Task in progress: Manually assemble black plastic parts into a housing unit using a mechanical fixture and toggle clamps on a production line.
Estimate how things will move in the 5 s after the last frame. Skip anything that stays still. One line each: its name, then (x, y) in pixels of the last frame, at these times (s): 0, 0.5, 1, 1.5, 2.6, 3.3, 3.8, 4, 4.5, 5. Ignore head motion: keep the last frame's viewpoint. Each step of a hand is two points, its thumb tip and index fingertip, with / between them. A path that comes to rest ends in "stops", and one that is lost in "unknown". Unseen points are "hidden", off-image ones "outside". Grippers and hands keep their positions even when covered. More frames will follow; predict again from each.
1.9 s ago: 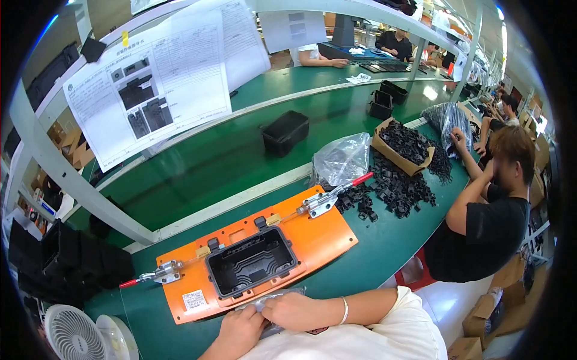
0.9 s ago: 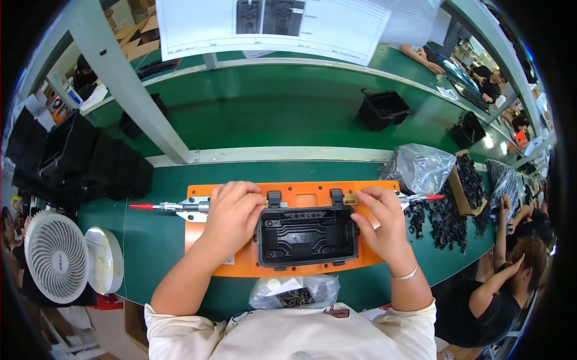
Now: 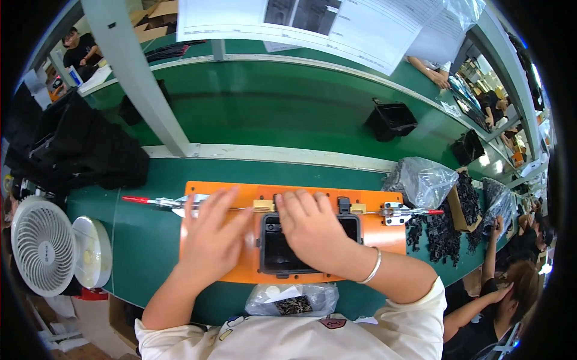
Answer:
red-handled toggle clamp: (163, 202) (159, 203) (156, 200) (164, 200) (177, 202) (162, 203) stops
red-handled toggle clamp: (410, 212) (410, 212) (410, 212) (410, 212) (410, 212) (410, 212) (399, 205) (404, 205) (409, 211) (415, 213)
left hand: (234, 232)/(247, 210) (109, 194)/(116, 186) (92, 166)/(106, 177) (96, 163)/(112, 176) (249, 181)/(232, 197) (125, 201)/(116, 196) (335, 215)/(338, 198) (334, 216)/(335, 198) (333, 218)/(337, 199) (335, 220)/(338, 202)
right hand: (291, 226)/(284, 197) (283, 232)/(277, 201) (283, 221)/(286, 210) (284, 209)/(286, 191) (280, 202)/(293, 195) (400, 203)/(411, 188) (445, 204)/(436, 204) (459, 195)/(450, 195) (437, 172)/(431, 193) (374, 189)/(384, 202)

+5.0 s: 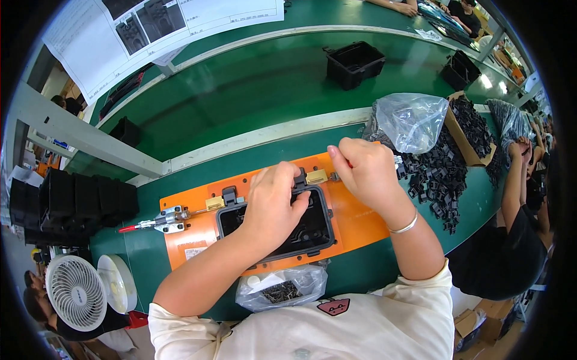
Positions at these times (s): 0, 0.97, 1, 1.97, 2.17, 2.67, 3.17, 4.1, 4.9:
black plastic housing: (279, 227) (266, 228) (266, 235) (232, 123) (238, 103) (249, 87) stops
left hand: (303, 195)/(295, 175) (221, 240)/(200, 245) (218, 245)/(195, 251) (191, 132)/(185, 138) (207, 113)/(204, 117) (247, 228)/(239, 203) outside outside (187, 295)/(187, 294)
right hand: (333, 149)/(351, 160) (324, 209)/(340, 193) (327, 210)/(343, 193) (325, 224)/(330, 193) (316, 236)/(323, 200) (314, 253)/(311, 214) outside unknown

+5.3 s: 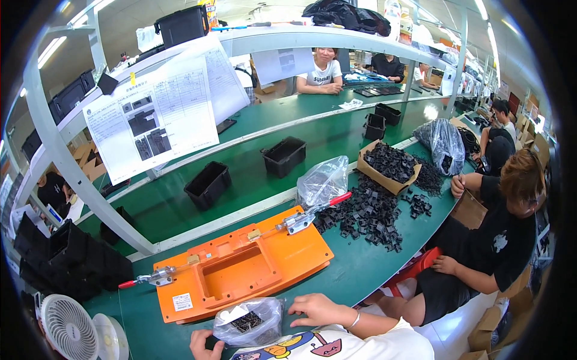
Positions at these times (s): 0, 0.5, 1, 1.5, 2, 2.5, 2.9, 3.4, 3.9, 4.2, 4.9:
black plastic housing: (116, 226) (116, 226) (116, 226) (116, 226) (116, 226) (116, 226) (116, 226) (116, 226) (116, 226) (116, 226) (146, 215)
left hand: (223, 341)/(211, 336) (227, 341)/(214, 337) (226, 339)/(215, 336) (234, 337)/(226, 332) (242, 343)/(232, 335) (245, 347)/(228, 336) (239, 347)/(223, 334) (225, 343)/(215, 336) (236, 349)/(228, 338) (190, 308)/(191, 297) (165, 222)/(152, 218)
right hand: (292, 326)/(293, 315) (291, 324)/(295, 318) (294, 314)/(297, 312) (304, 301)/(307, 300) (315, 286)/(317, 289) (306, 288)/(309, 287) (298, 294)/(303, 293) (295, 303)/(299, 301) (307, 287)/(308, 289) (326, 276)/(325, 279) (320, 280)/(318, 282)

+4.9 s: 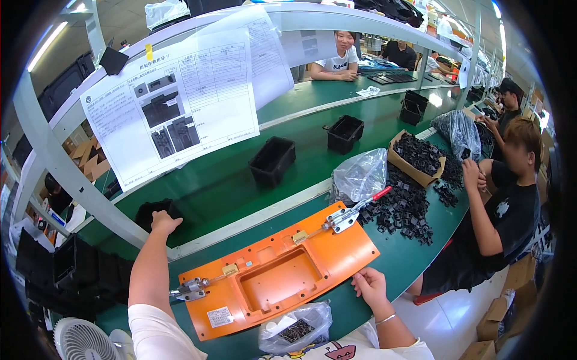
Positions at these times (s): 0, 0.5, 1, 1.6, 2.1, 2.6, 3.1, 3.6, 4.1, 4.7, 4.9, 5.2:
black plastic housing: (158, 214) (212, 234) (278, 272) (277, 277) stops
small black plastic latch: hidden hidden hidden hidden hidden (381, 203) (379, 218) (300, 278) (285, 306) (286, 244) (344, 285) (372, 266)
small black plastic latch: hidden hidden hidden hidden hidden hidden hidden (281, 290) (281, 328) (279, 312) (264, 310) (254, 305)
left hand: (180, 221)/(164, 217) (189, 266)/(171, 255) (245, 317)/(244, 298) (269, 319)/(244, 288) (276, 320)/(251, 289) (283, 316)/(259, 290) (262, 304)/(251, 291) (273, 297)/(271, 289) (275, 327)/(285, 323) (276, 313)/(273, 304) (261, 311)/(256, 304) (261, 308)/(253, 300)
right hand: (355, 274)/(353, 277) (345, 263)/(353, 249) (309, 289)/(311, 282) (337, 258)/(339, 248) (344, 221)/(365, 199) (382, 201)/(385, 197) (376, 219)/(375, 208) (301, 280)/(302, 265) (290, 313)/(280, 300) (290, 248)/(290, 244) (341, 284)/(338, 282) (368, 265)/(370, 262)

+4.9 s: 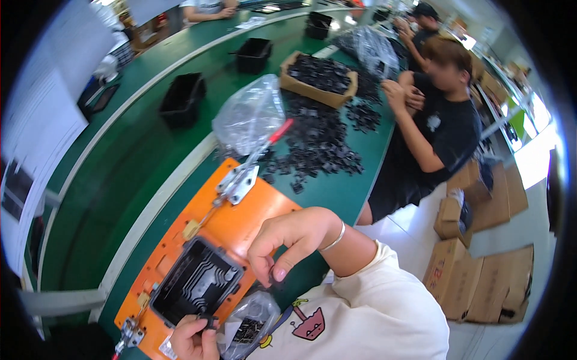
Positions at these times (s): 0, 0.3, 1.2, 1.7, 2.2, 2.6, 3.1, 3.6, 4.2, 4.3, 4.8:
small black plastic latch: (274, 279) (301, 234) (180, 233) (184, 236) (180, 238) stops
small black plastic latch: (206, 321) (194, 324) hidden hidden (147, 279) (155, 282) (155, 277) (148, 285) stops
left hand: (204, 326)/(194, 321) (200, 327)/(188, 321) (230, 318)/(221, 315) (227, 322)/(219, 318) (149, 277)/(146, 275) (152, 274)/(149, 277) (155, 280)/(151, 257) (256, 340)/(254, 336) (253, 338)/(252, 333) (252, 340)/(249, 335) (239, 345)/(238, 343)
right hand: (269, 276)/(266, 271) (295, 232)/(296, 226) (186, 232)/(184, 227) (192, 236)/(183, 228) (232, 292)/(215, 277) (229, 289)/(217, 277) (228, 288)/(216, 277) (273, 317)/(268, 315) (257, 327)/(255, 321) (256, 328)/(254, 323) (333, 173)/(327, 184)

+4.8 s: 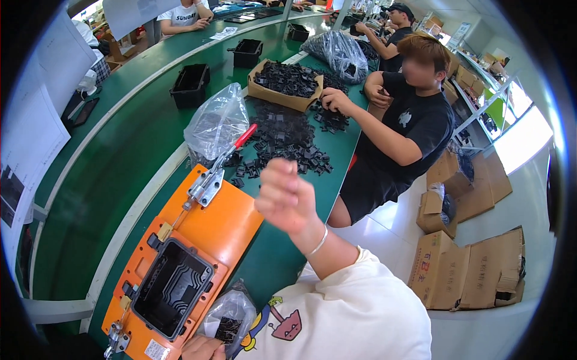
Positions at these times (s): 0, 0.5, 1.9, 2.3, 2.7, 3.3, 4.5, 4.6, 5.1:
red-handled toggle clamp: (114, 343) (114, 343) (114, 343) (114, 343) outside (91, 359) (111, 346) (113, 345) outside
small black plastic latch: (128, 289) (128, 289) (131, 287) (132, 285) (133, 284) stops
thin metal pin: hidden (183, 218) (162, 233) (162, 233) (162, 233) hidden hidden hidden hidden
thin metal pin: hidden (207, 342) (128, 302) (128, 302) (128, 302) (128, 302) (128, 302) hidden hidden
left hand: (219, 346)/(218, 344) (206, 346)/(202, 340) (139, 314)/(125, 304) outside unknown
right hand: (290, 170)/(285, 181) (193, 213)/(193, 209) (159, 289)/(128, 278) (157, 288)/(134, 279) (162, 289)/(133, 280) (140, 284)/(129, 274) (138, 284)/(133, 273) (137, 285)/(133, 274) (150, 229)/(142, 210)

